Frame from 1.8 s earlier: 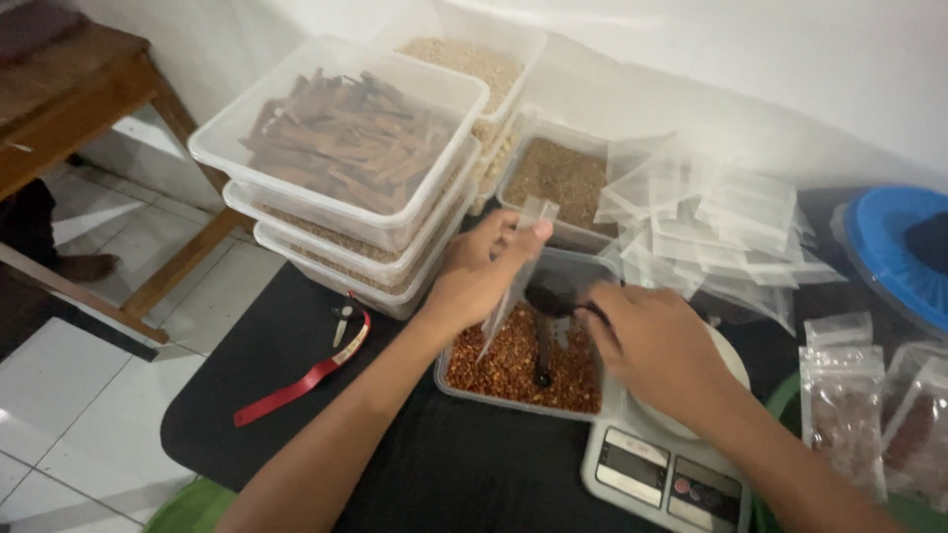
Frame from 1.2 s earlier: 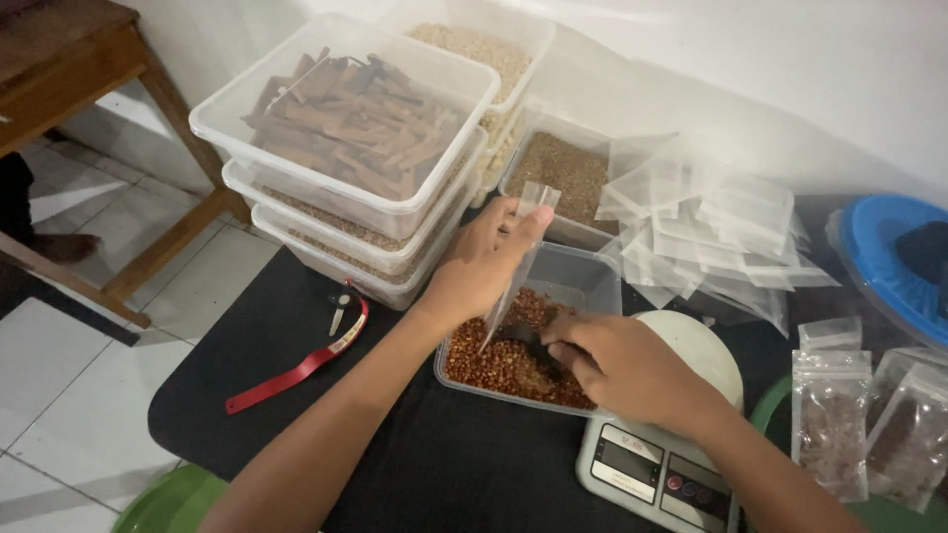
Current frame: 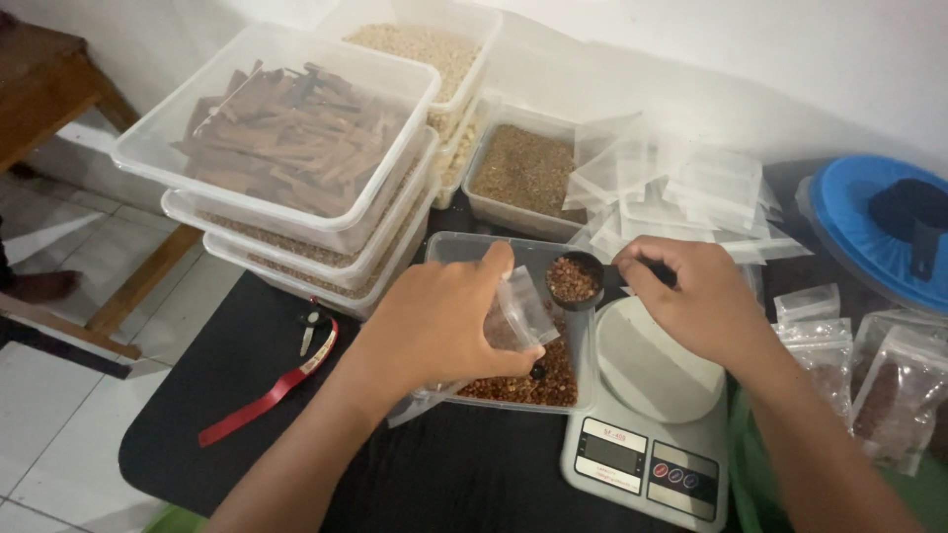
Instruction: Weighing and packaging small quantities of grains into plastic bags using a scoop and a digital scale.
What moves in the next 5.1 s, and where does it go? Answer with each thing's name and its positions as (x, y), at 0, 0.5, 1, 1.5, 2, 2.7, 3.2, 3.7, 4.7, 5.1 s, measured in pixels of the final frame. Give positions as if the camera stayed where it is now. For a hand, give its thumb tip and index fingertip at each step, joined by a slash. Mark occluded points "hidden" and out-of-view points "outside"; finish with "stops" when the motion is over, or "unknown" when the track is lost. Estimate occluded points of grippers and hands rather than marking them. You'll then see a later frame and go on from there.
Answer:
black measuring scoop: (587, 280) (586, 276) (574, 280) (568, 278) (568, 252) (611, 216) (539, 286) (506, 345) (556, 305) (603, 258)
clear zip plastic bag: (504, 326) (520, 315) (520, 314) (519, 309) (519, 286) (527, 271) (466, 246) (477, 254) (477, 261) (500, 274)
left hand: (537, 357)/(496, 285) (555, 348)/(512, 267) (559, 339)/(503, 262) (559, 334)/(501, 255) (561, 308)/(505, 236) (575, 287)/(510, 196) (479, 224)/(469, 163) (500, 243)/(484, 177) (481, 230)/(475, 175) (552, 295)/(515, 196)
right hand: (626, 259)/(613, 279) (625, 268)/(615, 285) (601, 281)/(603, 291) (590, 290)/(587, 289) (585, 276)/(584, 253) (623, 258)/(625, 240) (552, 297)/(554, 287) (520, 353)/(524, 349) (584, 262)/(570, 283) (653, 223)/(633, 240)

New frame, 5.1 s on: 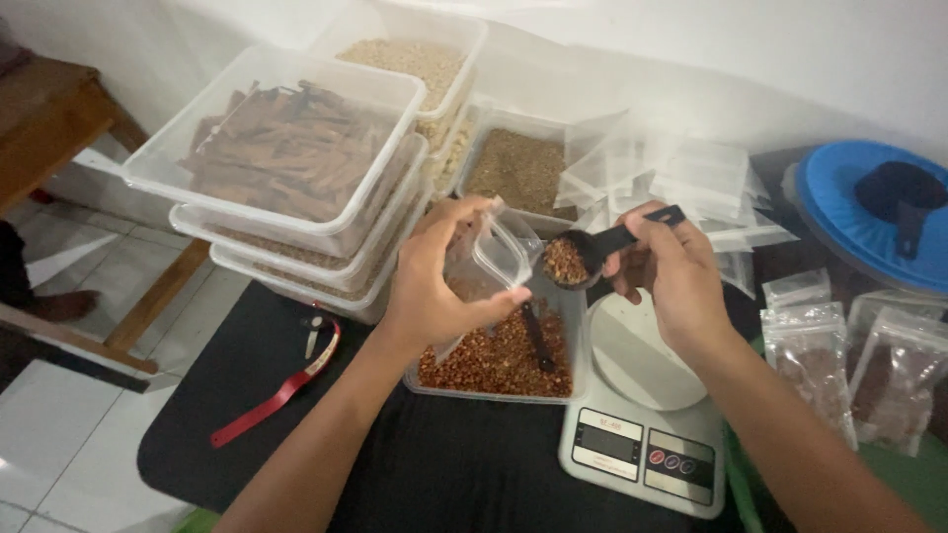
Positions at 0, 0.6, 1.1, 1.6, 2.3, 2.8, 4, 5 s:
black measuring scoop: (581, 253) (589, 245) (575, 243) (557, 233) (502, 317) stops
clear zip plastic bag: (484, 272) (521, 288) (516, 282) (502, 278) (464, 269) (768, 357) (682, 369) (706, 349)
left hand: (534, 291)/(495, 199) (566, 308)/(519, 234) (558, 305)/(507, 229) (553, 287)/(489, 218) (465, 220)/(492, 185) (799, 407)/(826, 293) (659, 383)/(653, 308) (708, 397)/(709, 308)
right hand: (633, 219)/(616, 236) (636, 223)/(618, 237) (597, 256)/(590, 255) (580, 273)/(583, 262) (581, 296)/(586, 259) (751, 470)/(749, 431) (735, 438)/(742, 431) (769, 409)/(759, 383)

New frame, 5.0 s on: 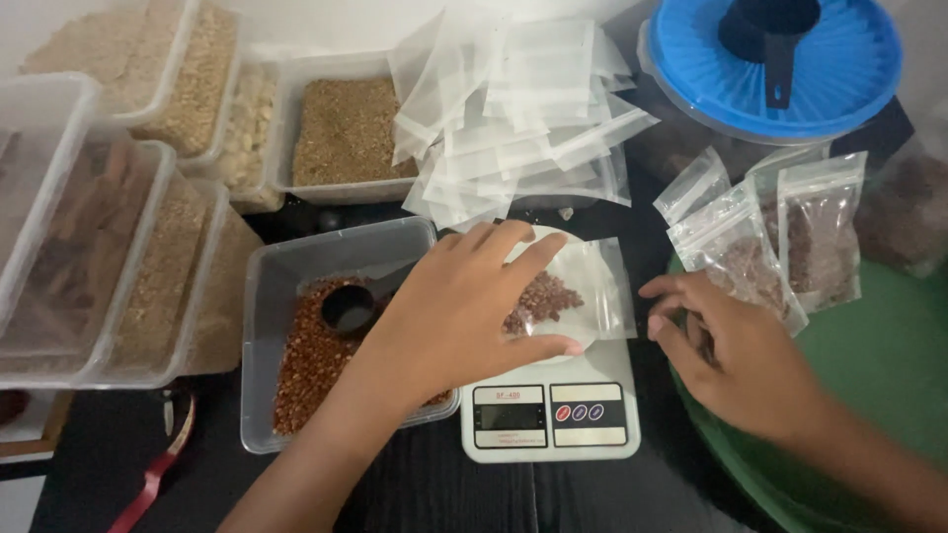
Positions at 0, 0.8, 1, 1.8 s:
left hand: (574, 348)/(560, 242) (577, 357)/(557, 250) (571, 353)/(552, 247) (561, 363)/(558, 247)

